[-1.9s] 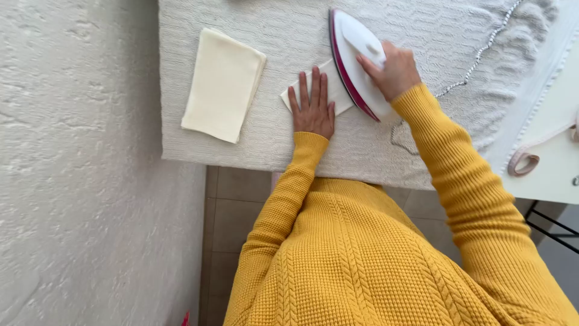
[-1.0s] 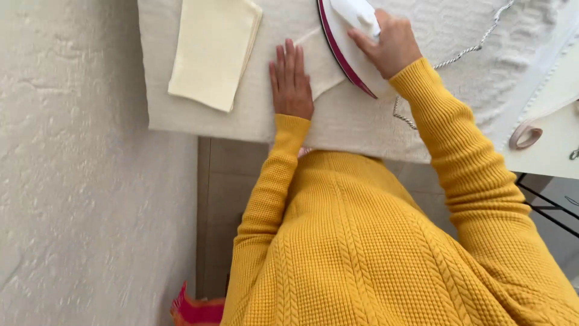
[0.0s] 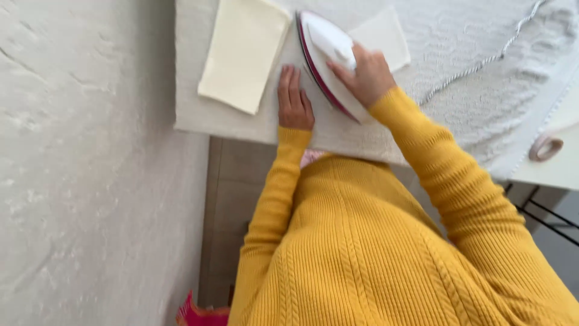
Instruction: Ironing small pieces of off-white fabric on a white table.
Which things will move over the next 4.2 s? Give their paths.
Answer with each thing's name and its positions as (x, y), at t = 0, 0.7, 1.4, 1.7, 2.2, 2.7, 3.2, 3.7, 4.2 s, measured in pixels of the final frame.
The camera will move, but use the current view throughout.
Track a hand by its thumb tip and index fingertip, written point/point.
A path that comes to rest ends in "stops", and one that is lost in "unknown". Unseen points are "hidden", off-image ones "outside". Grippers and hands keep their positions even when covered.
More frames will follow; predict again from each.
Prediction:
white and magenta iron: (332, 63) (337, 79) (326, 70) (328, 66) (322, 72) (332, 80) (338, 81) (340, 73) (350, 57)
right hand: (330, 69)/(348, 50) (331, 75)/(353, 62) (327, 78)/(349, 70) (328, 78)/(352, 74) (322, 76)/(342, 64) (328, 82)/(349, 73) (333, 79)/(354, 69) (334, 66)/(359, 57) (343, 51)/(364, 43)

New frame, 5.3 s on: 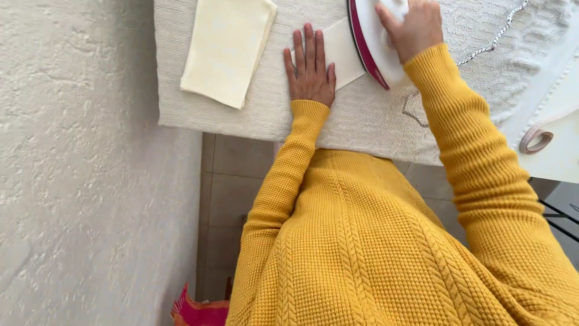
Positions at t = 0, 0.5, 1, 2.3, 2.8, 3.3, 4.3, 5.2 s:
white and magenta iron: (383, 29) (390, 38) (391, 35) hidden (493, 13) (493, 13) (385, 32) (346, 40)
off-white fabric piece: (342, 53) (342, 53) (342, 53) (342, 53) (345, 46) (366, 36) stops
left hand: (335, 61)/(318, 30) (351, 56)/(337, 23) (351, 55)/(337, 22) (310, 59)/(297, 34) (312, 52)/(305, 47) (314, 96)/(320, 95) (305, 50)/(295, 54) (302, 56)/(295, 61)

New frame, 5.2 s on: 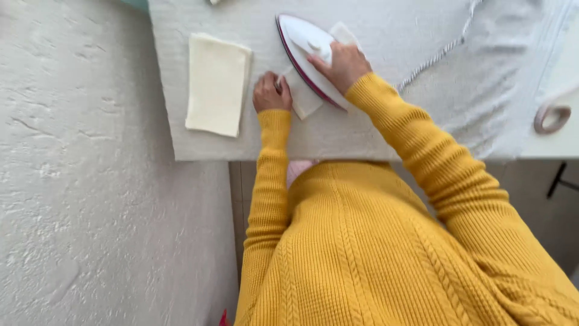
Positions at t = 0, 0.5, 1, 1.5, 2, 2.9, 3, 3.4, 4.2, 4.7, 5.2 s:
white and magenta iron: (315, 59) (309, 72) (307, 76) (296, 80) (285, 76) (282, 81) (282, 81) (278, 76) (322, 47) (340, 41) (399, 19)
left hand: (284, 79)/(279, 84) (279, 79)/(272, 80) (275, 87)/(272, 84) (275, 91)/(275, 96) (277, 93)/(276, 99) (276, 93)/(274, 97) (277, 93)/(274, 99) (277, 93)/(275, 99) (312, 84)/(296, 59) (307, 83)/(291, 58) (295, 74)/(276, 56)
right hand: (312, 60)/(335, 56) (301, 75)/(324, 73) (301, 75)/(323, 67) (299, 80)/(321, 75) (294, 80)/(318, 77) (292, 82)/(316, 75) (292, 81)/(316, 77) (293, 79)/(318, 76) (331, 37)/(354, 35) (344, 28)/(367, 26) (400, 7)/outside

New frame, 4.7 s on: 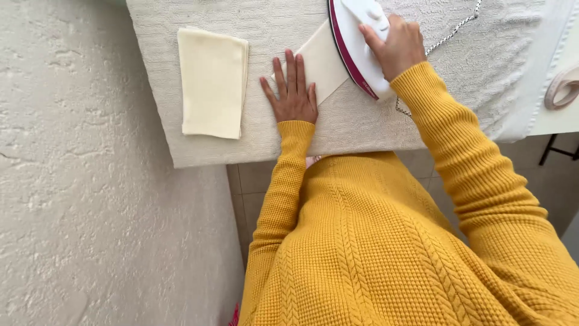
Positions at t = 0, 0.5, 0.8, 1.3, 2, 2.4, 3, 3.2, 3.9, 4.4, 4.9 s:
white and magenta iron: (365, 41) (432, 16) (463, 14) (463, 14) (463, 14) (463, 14) (463, 14) (463, 14) (463, 14) (463, 14) (476, 18)
off-white fabric piece: (322, 65) (322, 65) (324, 73) (232, 88) stops
off-white fabric piece: hidden hidden hidden outside outside (284, 37) (346, 87) (347, 96) (348, 85) (343, 86) (334, 79)
left hand: (314, 80)/(296, 53) (301, 72)/(281, 52) (296, 79)/(285, 79) (210, 128)/(201, 127) (186, 107)/(159, 102) (294, 19)/(268, 5) (307, 117)/(314, 118) (306, 102)/(299, 96) (322, 98)/(311, 78) (319, 107)/(317, 79) (366, 79)/(376, 50)
right hand: (358, 20)/(381, 17) outside (337, 54)/(329, 27) (221, 47)/(219, 34) outside (292, 7)/outside (381, 102)/(376, 100) (387, 106)/(380, 101) (356, 83)/(352, 61) (336, 86)/(338, 47) (434, 13)/outside

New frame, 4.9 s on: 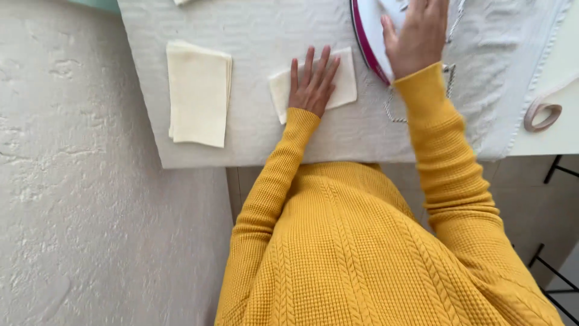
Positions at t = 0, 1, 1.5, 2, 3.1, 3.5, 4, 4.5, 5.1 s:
white and magenta iron: (385, 32) (336, 52) (318, 58) (308, 69) (293, 79) (286, 66) (287, 66) (286, 70) (287, 63)
left hand: (331, 83)/(336, 57) (308, 92)/(288, 62) (299, 97)/(279, 69) (278, 99)/(267, 74) (272, 101)/(266, 77) (270, 102)/(264, 78) (268, 97)/(263, 72) stops
right hand: (382, 24)/outside (336, 49)/(355, 52) (317, 52)/(336, 51) (307, 57)/(327, 51) (295, 70)/(316, 68) (296, 72)/(317, 70) (296, 67)/(319, 65) (294, 65)/(316, 61) (296, 58)/(320, 58)

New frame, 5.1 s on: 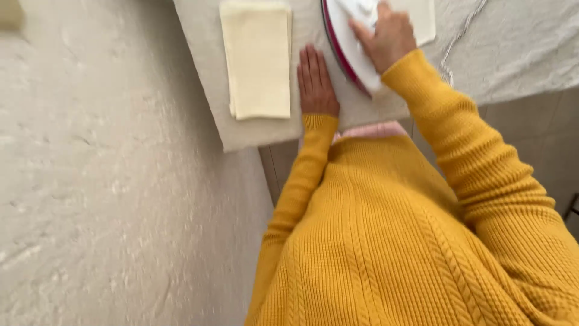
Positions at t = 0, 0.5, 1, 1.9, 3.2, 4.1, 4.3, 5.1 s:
white and magenta iron: (357, 38) (368, 31) (389, 33) (408, 16) (429, 27) (426, 16) (434, 25) (436, 23)
left hand: (320, 76)/(316, 50) (318, 78)/(317, 46) (337, 47)/(346, 13) (365, 45)/(359, 14) (364, 45)/(357, 14) (391, 38)/(379, 5) (389, 35)/(381, 2) (390, 30)/outside
right hand: (352, 28)/(378, 24) (365, 14)/(384, 7) (384, 13)/(403, 8) outside outside/(448, 3) (426, 3)/(449, 2) (435, 4)/outside (440, 0)/outside

